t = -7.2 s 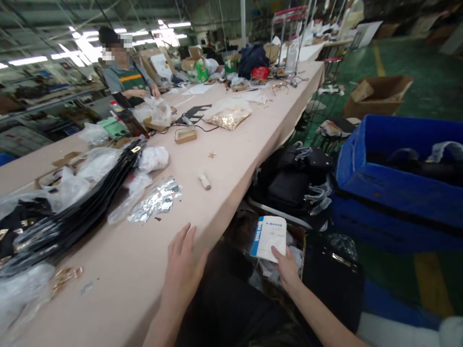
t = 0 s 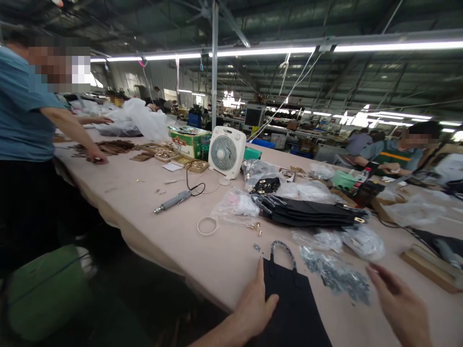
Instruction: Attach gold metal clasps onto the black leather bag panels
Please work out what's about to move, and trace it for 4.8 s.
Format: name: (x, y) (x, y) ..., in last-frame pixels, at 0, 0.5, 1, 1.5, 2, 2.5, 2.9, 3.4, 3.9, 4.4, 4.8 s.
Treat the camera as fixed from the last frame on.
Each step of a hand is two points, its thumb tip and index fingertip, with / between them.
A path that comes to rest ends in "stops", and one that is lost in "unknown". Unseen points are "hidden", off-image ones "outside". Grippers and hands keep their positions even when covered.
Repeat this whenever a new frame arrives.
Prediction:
black leather bag panel with handles: (293, 313) (301, 299) (295, 319) (291, 341) stops
small gold metal clasp: hidden hidden (272, 222) (292, 282) (292, 282) (291, 286) (293, 287) (297, 291) (296, 296) (300, 296) (306, 296)
left hand: (275, 299)/(259, 260) (282, 308)/(279, 281) (279, 296)/(277, 272) (287, 281)/(290, 273) (290, 283)/(291, 285) (290, 281)/(293, 282) (296, 292)/(291, 285) (301, 298)/(293, 293) (301, 303)/(294, 293) (302, 304)/(301, 298) (299, 313)/(301, 297)
right hand: (367, 266)/(368, 264) (246, 238)/(243, 230) (273, 228)/(272, 224) (294, 290)/(296, 278) (294, 293)/(292, 284) (297, 295)/(291, 287) (298, 296)/(297, 291) (304, 299)/(302, 302) (305, 301)/(300, 300) (312, 296)/(300, 289) (300, 305)/(291, 293)

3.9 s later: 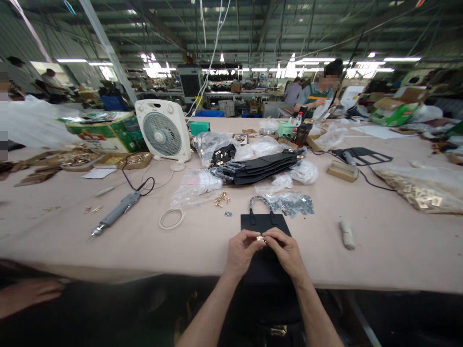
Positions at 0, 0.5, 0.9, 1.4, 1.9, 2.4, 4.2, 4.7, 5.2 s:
black leather bag panel with handles: (265, 275) (265, 275) (265, 275) (265, 270) (265, 265) (271, 277) (460, 329) outside (296, 306)
small gold metal clasp: (260, 239) (263, 238) (267, 235) (273, 231) (279, 232) (280, 227) hidden hidden hidden
left hand: (264, 242)/(259, 237) (265, 243)/(264, 238) (264, 250)/(264, 238) (239, 231)/(232, 216) (261, 221)/(256, 217) (251, 234)/(263, 237) (320, 344)/(320, 290) (320, 292)/(316, 284) (283, 250)/(279, 248)
right hand: (267, 239)/(264, 240) (271, 232)/(263, 232) (263, 244)/(257, 239) (274, 234)/(274, 228) (279, 237)/(281, 232) (279, 232)/(282, 225) (448, 336)/outside unknown

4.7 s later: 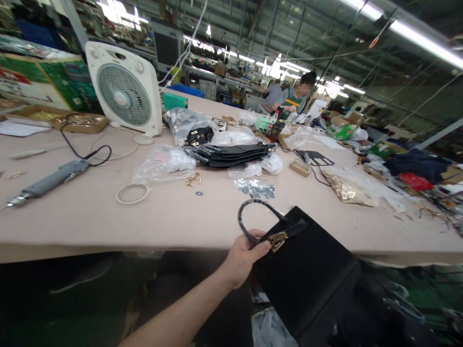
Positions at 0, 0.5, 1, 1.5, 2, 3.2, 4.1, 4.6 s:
black leather bag panel with handles: (311, 275) (249, 259) (236, 247) (230, 247) (233, 247) (231, 245) (229, 250) (227, 249)
left hand: (269, 243)/(267, 241) (246, 216)/(243, 216) (241, 212)/(238, 211) (233, 222)/(228, 201) (232, 222)/(225, 204) (234, 220)/(228, 207) (234, 222)/(232, 211) (230, 223)/(229, 216)

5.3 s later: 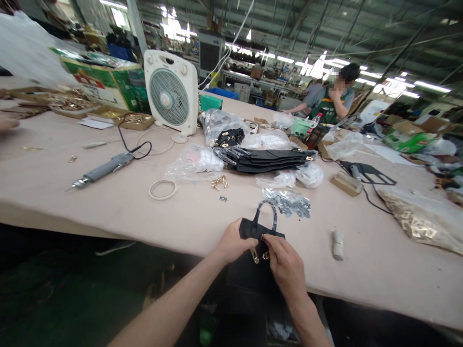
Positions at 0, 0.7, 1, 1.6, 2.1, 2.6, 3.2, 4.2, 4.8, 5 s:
black leather bag panel with handles: (253, 275) (265, 257) (269, 253) (257, 257) (254, 269) (251, 269) (250, 271) (252, 245) (241, 238) (239, 239)
small gold metal clasp: hidden hidden hidden (226, 176) (257, 215) (251, 227) (253, 226) hidden hidden hidden
left hand: (256, 243)/(255, 228) (249, 232)/(252, 229) (253, 236)/(255, 226) (249, 226)/(253, 228) (240, 213)/(249, 214) (242, 219)/(250, 215) (243, 220)/(250, 216) unknown
right hand: (270, 246)/(262, 237) (280, 191)/(280, 186) (255, 187)/(251, 185) (224, 177)/(226, 178) (261, 219)/(261, 216) (255, 234)/(253, 229) (253, 231)/(254, 226) (241, 232)/(242, 224) (218, 181)/(213, 173) (215, 183)/(211, 175)

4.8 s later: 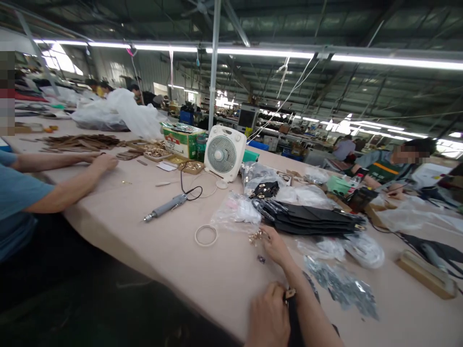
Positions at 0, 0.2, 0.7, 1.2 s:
small gold metal clasp: hidden hidden (256, 238) (287, 248)
left hand: (282, 304)/(290, 297) (283, 305)/(290, 297) (284, 304)/(292, 299) (281, 286)/(288, 282)
right hand: (264, 240)/(259, 229) (260, 240)/(256, 231) (267, 245)/(260, 233) (291, 250)/(285, 247)

